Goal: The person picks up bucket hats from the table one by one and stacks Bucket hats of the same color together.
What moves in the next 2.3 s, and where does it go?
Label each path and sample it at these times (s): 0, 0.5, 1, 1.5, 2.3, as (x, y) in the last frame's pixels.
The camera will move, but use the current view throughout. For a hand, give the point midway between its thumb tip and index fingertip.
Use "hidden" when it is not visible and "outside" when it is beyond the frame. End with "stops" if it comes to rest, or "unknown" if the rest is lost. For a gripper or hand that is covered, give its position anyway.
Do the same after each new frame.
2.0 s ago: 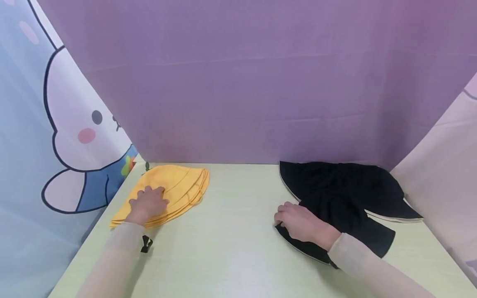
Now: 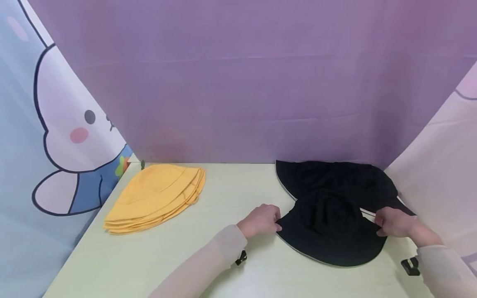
black bucket hat: (332, 227) (321, 223) (289, 215) (256, 218) (253, 229)
left hand: (278, 226) (263, 221) (234, 212) (204, 216) (217, 225)

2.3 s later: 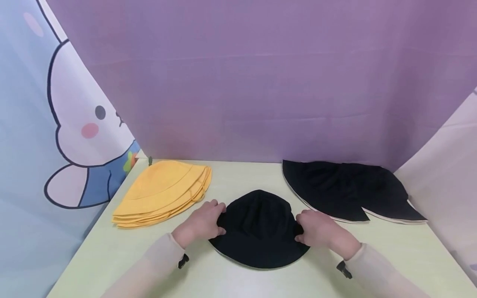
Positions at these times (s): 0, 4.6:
black bucket hat: (259, 228) (263, 243)
black bucket hat with cream lining: (327, 189) (330, 199)
left hand: (223, 223) (283, 181)
right hand: (299, 236) (374, 212)

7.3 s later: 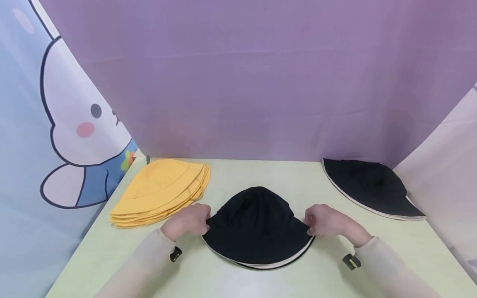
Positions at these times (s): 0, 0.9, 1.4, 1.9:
right hand: (309, 232) (331, 182) (336, 186) (331, 194)

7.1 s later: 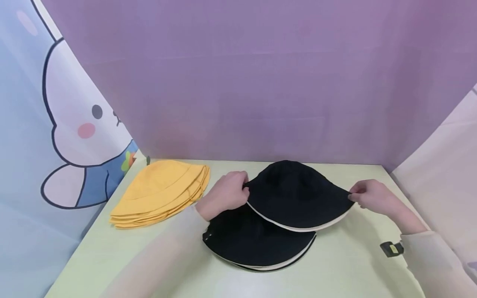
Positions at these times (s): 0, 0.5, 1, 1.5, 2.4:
black bucket hat with cream lining: (296, 195) (269, 198) (255, 213) (255, 226) hidden
left hand: (244, 189) (215, 193) (196, 208) (197, 226) unknown
right hand: (349, 198) (324, 200) (314, 215) (311, 233) unknown

